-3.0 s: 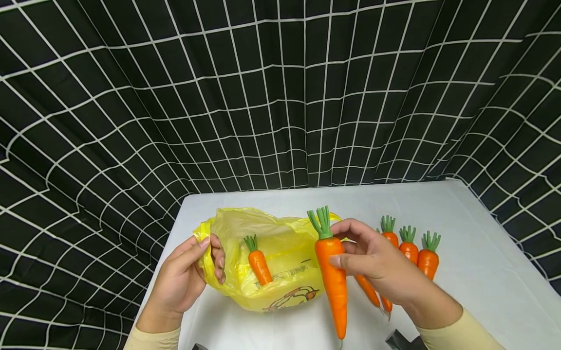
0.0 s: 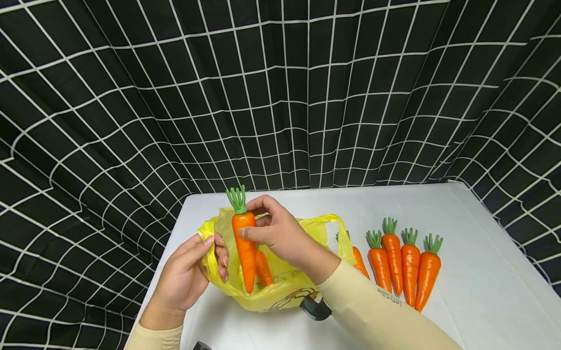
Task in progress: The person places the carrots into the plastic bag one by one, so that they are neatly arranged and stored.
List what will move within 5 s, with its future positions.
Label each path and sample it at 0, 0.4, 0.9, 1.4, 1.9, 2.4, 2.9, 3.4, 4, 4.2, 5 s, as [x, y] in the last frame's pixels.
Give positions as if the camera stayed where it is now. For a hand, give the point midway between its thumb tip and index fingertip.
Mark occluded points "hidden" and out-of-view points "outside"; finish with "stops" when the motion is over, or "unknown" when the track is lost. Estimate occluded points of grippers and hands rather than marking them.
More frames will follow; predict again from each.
orange carrot with green top: [245, 243] [241, 253] [242, 258] [246, 261] [247, 262] [249, 264] [249, 265] [246, 267] [250, 271] stops
right hand: [247, 221] [241, 232] [241, 237] [244, 241] [246, 243] [249, 245] [250, 246] [252, 247] [252, 246] [252, 245] [252, 236]

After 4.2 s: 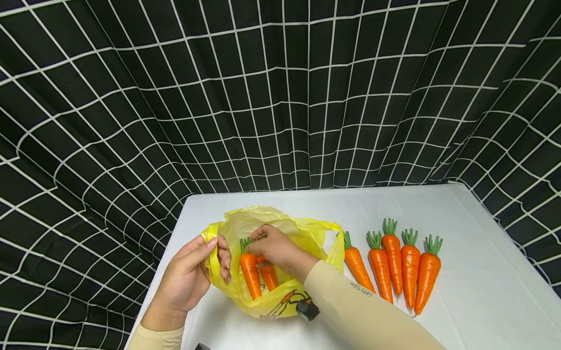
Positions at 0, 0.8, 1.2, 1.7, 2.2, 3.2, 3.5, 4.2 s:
right hand: [253, 245] [252, 236] [254, 230] [261, 225] [272, 216] [294, 204] [305, 198] [326, 197]

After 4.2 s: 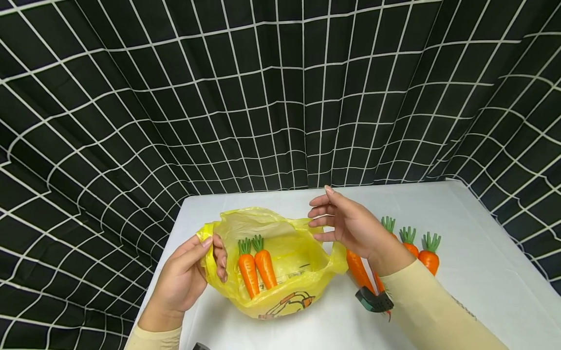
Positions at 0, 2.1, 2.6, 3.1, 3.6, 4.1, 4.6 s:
right hand: [323, 197] [385, 220] [411, 224] [442, 232] [466, 244] [464, 248] [445, 248]

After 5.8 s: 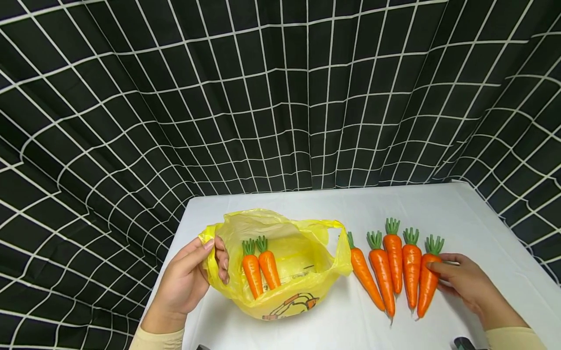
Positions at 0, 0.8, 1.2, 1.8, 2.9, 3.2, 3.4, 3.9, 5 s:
orange carrot with green top: [429, 276] [434, 277] [431, 271] [425, 265] [400, 252] [385, 248] [376, 248] [350, 252] [323, 252]
right hand: [439, 260] [443, 260] [445, 256] [439, 250] [414, 234] [401, 231] [391, 230] [365, 230] [332, 226]

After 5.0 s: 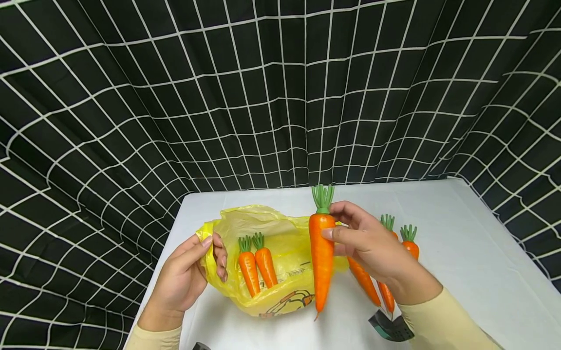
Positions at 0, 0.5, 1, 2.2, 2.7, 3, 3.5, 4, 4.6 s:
orange carrot with green top: [322, 252] [304, 243] [293, 234] [252, 242] [245, 250] [244, 252] [244, 257] [246, 259] [248, 262]
right hand: [329, 224] [313, 218] [302, 209] [258, 217] [248, 227] [246, 230] [244, 238] [245, 243] [251, 247]

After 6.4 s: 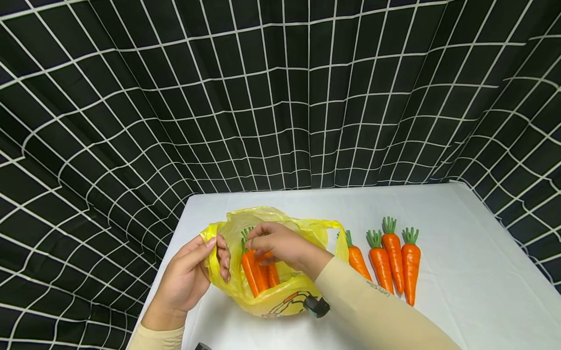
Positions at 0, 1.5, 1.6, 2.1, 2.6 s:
right hand: [252, 243] [290, 214] [294, 213] [314, 208] [331, 205]

